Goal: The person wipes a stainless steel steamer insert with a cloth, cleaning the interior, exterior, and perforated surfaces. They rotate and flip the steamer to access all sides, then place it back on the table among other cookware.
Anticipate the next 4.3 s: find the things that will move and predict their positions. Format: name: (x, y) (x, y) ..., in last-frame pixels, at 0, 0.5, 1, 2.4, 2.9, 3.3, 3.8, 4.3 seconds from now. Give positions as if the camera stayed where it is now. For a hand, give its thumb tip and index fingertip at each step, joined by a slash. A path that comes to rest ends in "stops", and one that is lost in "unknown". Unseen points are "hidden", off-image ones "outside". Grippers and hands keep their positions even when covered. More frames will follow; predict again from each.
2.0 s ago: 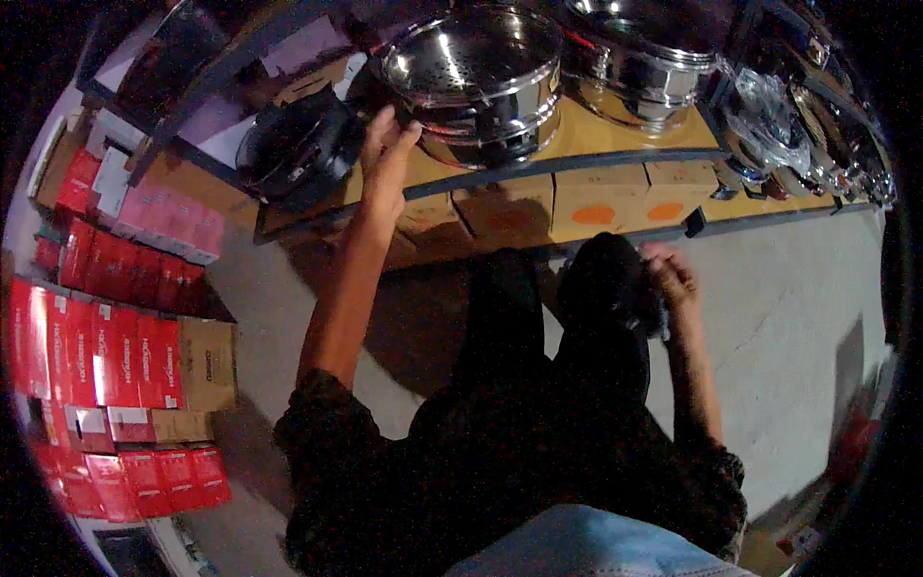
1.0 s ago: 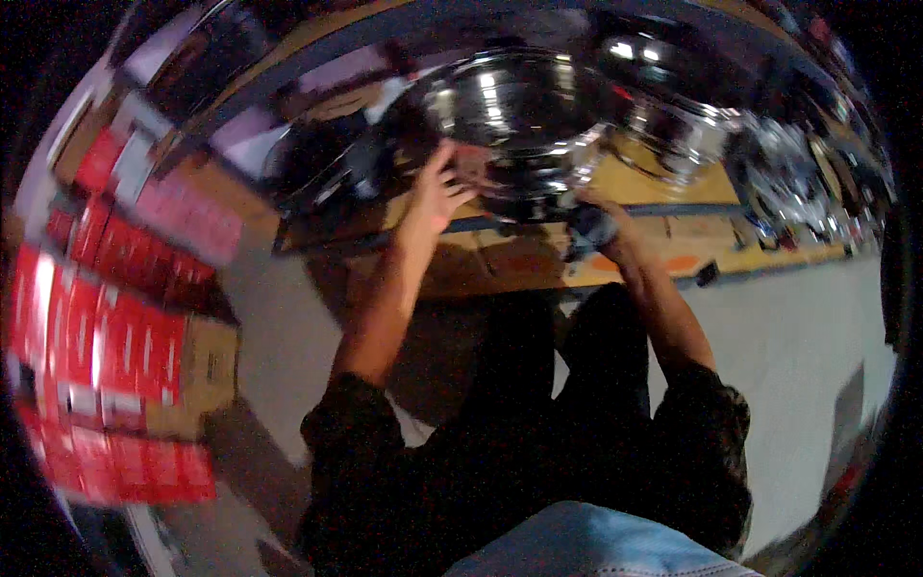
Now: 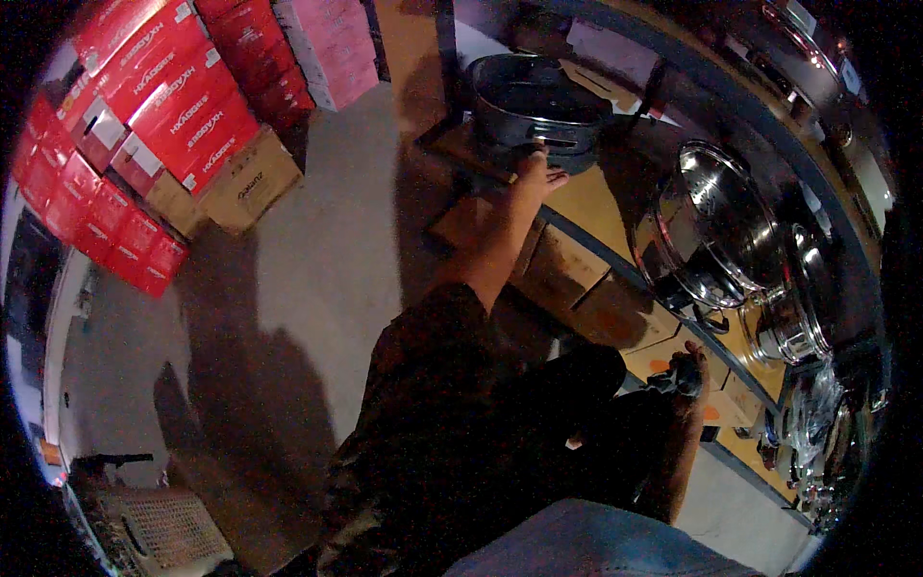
steel steamer insert with yellow label: (717, 219) (717, 219) (717, 219) (740, 238) (749, 238) (742, 345) (686, 504) (652, 471)
blue-grey cloth: (678, 376) (679, 394) (676, 397) (690, 418) (690, 416) (690, 450) (676, 495) (665, 523)
dark electric cooker pot: (538, 110) (554, 120) (537, 116) (594, 166) stops
left hand: (540, 147)/(545, 151) (547, 159)/(543, 158) (511, 150)/(508, 150) (709, 234)/(727, 219) (699, 221)/(717, 202) (601, 410)/(616, 362) (593, 511)/(622, 512) (561, 495)/(587, 503)
right hand: (700, 356)/(688, 344) (704, 373)/(693, 360) (704, 377)/(693, 366) (719, 414)/(712, 397) (721, 409)/(713, 393) (725, 448)/(730, 420) (667, 487)/(662, 467) (676, 536)/(682, 524)

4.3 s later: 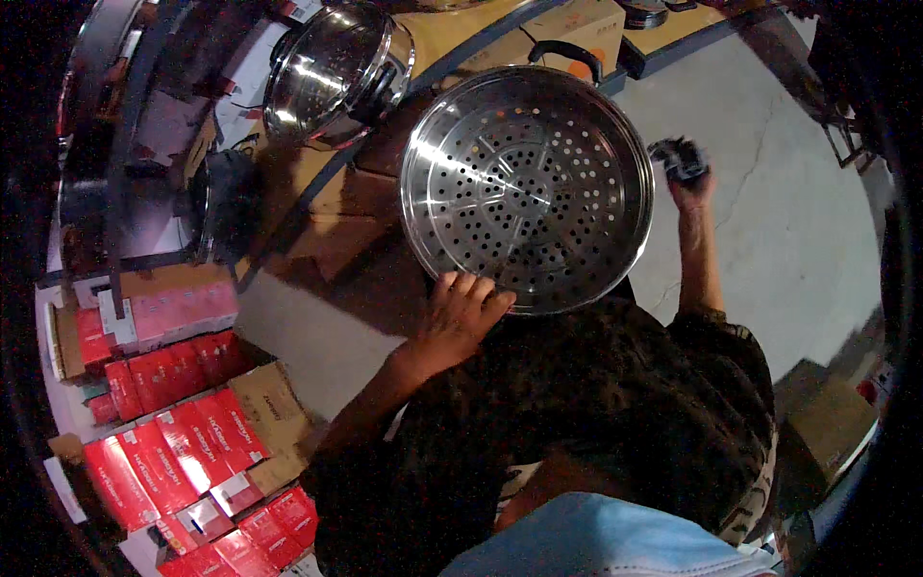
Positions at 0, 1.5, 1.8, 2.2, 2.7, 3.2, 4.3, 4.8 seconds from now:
steel steamer insert with yellow label: (525, 190) (558, 156) (546, 164) (551, 173) (547, 175) (554, 170) (544, 179) (532, 180)
blue-grey cloth: (678, 159) (528, 205) (559, 188) (646, 179) (533, 131) (518, 142) (493, 176) (465, 119)
left hand: (487, 315)/(510, 293) (472, 200)/(472, 184) (492, 201)/(497, 185) (445, 165)/(418, 132) (461, 198)/(451, 162) (470, 196)/(465, 156) (452, 202)/(450, 166) (457, 209)/(450, 169)
right hand: (704, 152)/(690, 139) (563, 193)/(556, 182) (587, 163)/(552, 166) (651, 221)/(637, 207) (527, 157)/(526, 133) (547, 166)/(528, 142) (510, 224)/(491, 199) (486, 132)/(469, 117)

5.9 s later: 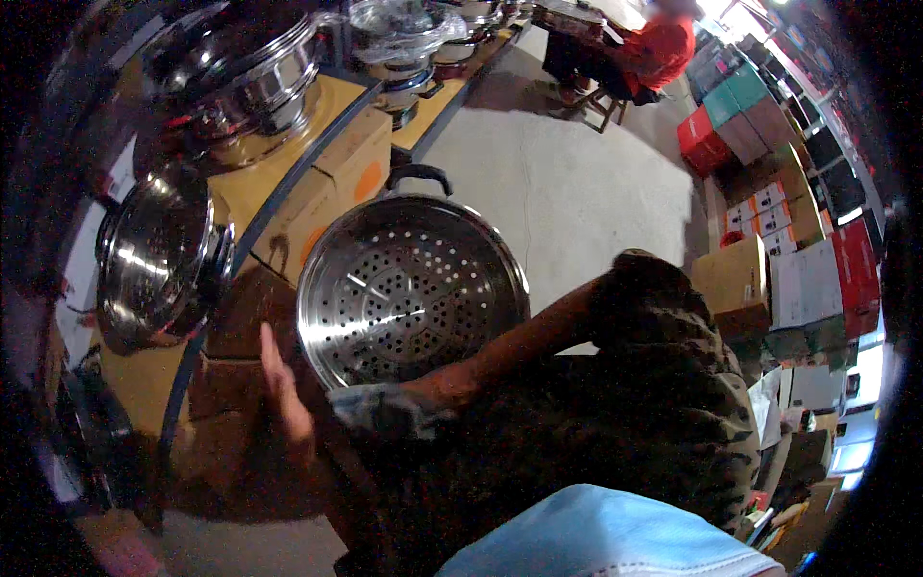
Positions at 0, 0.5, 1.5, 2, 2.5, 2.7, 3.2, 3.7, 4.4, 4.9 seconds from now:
steel steamer insert with yellow label: (412, 299) (419, 302) (410, 313) (418, 315) (404, 305) (408, 303) (403, 319) (416, 316) (425, 239) (408, 264)
blue-grey cloth: (387, 411) (369, 325) (352, 380) (384, 250) (319, 314) (330, 333) (435, 274) (583, 255) (603, 230) (458, 223)
left hand: (263, 367)/(261, 335) (338, 363)/(318, 336) (318, 357)/(300, 339) (326, 359)/(312, 333) (313, 354)/(301, 337) (326, 357)/(307, 335) (330, 361)/(282, 338) (534, 377)/(512, 340) (419, 315)/(388, 265) (366, 347)/(386, 311)
right hand: (420, 424)/(383, 415) (396, 355)/(366, 351) (386, 395)/(376, 386) (390, 256)/(390, 248) (340, 330)/(328, 315) (345, 369)/(336, 358) (470, 263)/(449, 253) (633, 239)/(602, 231) (604, 263)/(577, 245) (457, 277)/(461, 265)

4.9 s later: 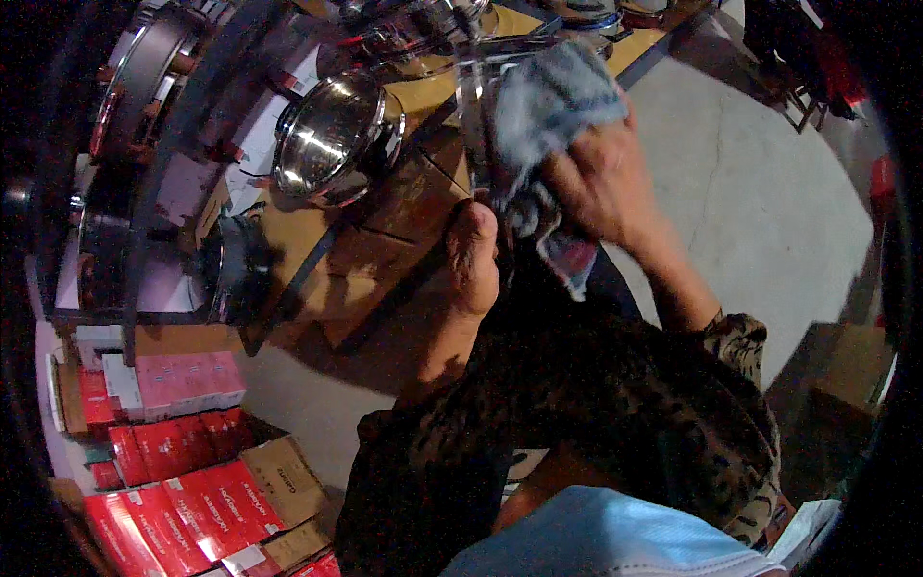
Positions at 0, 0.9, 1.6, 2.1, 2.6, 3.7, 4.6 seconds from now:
steel steamer insert with yellow label: (512, 151) (496, 191) (501, 239) (474, 250) (463, 246) (466, 217) (503, 185)
blue-grey cloth: (555, 123) (487, 165) (613, 124) (546, 182) (598, 214) (554, 167) (681, 117)
left hand: (458, 205)/(491, 189) (438, 254)/(435, 229) (415, 311)/(417, 286) (369, 308)/(386, 279) (358, 290)/(372, 266) (350, 267)/(366, 247) (383, 222)/(409, 200)
right hand: (545, 166)/(559, 162) (487, 222)/(510, 210) (596, 127)/(584, 118) (536, 148)/(546, 132) (587, 187)/(560, 197) (548, 165)/(540, 143) (682, 140)/(681, 126)

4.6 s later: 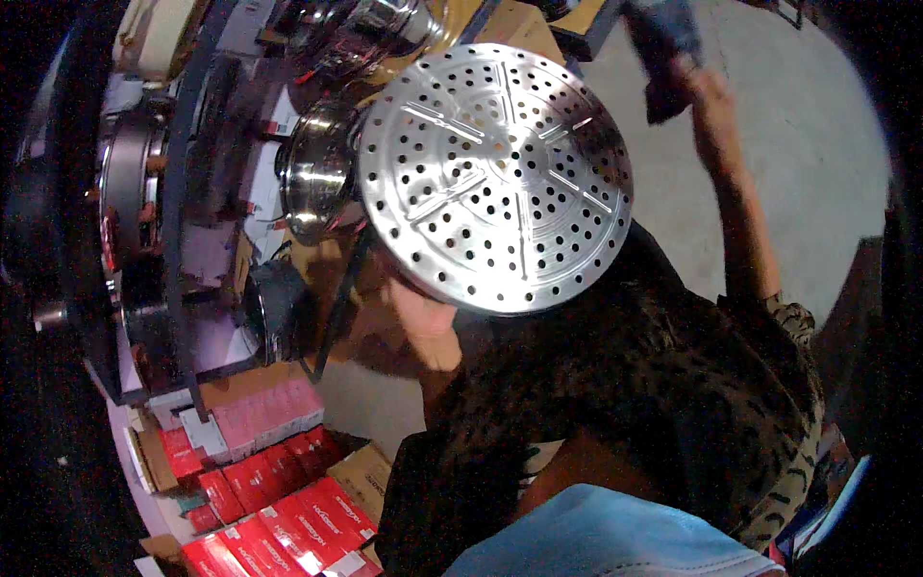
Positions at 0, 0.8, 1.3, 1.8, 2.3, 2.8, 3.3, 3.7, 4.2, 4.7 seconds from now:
steel steamer insert with yellow label: (496, 179) (536, 200) (528, 219) (534, 210) (520, 197) (504, 214) (530, 202) (525, 203) (529, 201) (529, 209)
blue-grey cloth: (663, 50) (508, 251) (513, 185) (442, 176) (473, 264) (517, 170) (440, 213) (531, 138) (456, 229) (548, 129)
left hand: (386, 253)/(406, 221) (472, 252)/(500, 234) (473, 265)/(497, 244) (466, 270)/(488, 248) (460, 257)/(483, 238) (441, 261)/(465, 238) (449, 264)/(473, 241) (457, 266)/(480, 242) (461, 265)/(485, 238) (465, 267)/(489, 242)
right hand: (672, 79)/(668, 61) (535, 300)/(514, 282) (558, 237)/(520, 200) (475, 182)/(459, 176) (531, 297)/(497, 283) (562, 196)/(541, 174) (468, 237)/(452, 230) (563, 157)/(548, 131) (477, 238)/(458, 230) (557, 134)/(552, 126)

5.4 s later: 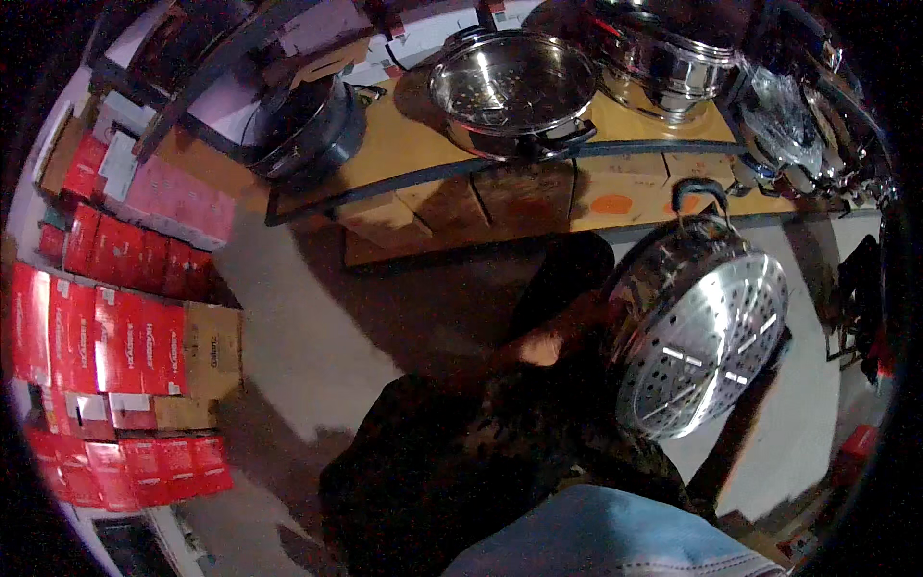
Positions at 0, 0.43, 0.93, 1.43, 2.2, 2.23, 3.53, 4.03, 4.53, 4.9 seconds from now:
steel steamer insert with yellow label: (692, 325) (695, 330) (691, 321) (762, 354) (675, 316) (676, 316) (690, 283) (676, 299) (689, 306) (687, 306)
blue-grey cloth: (780, 346) (762, 364) (742, 382) (736, 389) (726, 401) (727, 400) (727, 382) (715, 381) (702, 394) (694, 393)
left hand: (594, 290)/(622, 291) (591, 307)/(613, 307) (603, 307)/(622, 303) (718, 393)/(725, 363) (648, 422)/(673, 400) (659, 396)/(682, 369) (603, 271)/(606, 235) (635, 208)/(631, 203) (677, 233)/(676, 232) (681, 224)/(675, 225)
right hand: (779, 345)/(772, 328) (796, 304)/(777, 290) (737, 389)/(720, 365) (747, 354)/(738, 340) (730, 392)/(727, 387) (730, 391)/(727, 386) (729, 380)/(716, 370) (725, 376)/(713, 366) (735, 365)/(722, 360) (729, 363)/(715, 355)

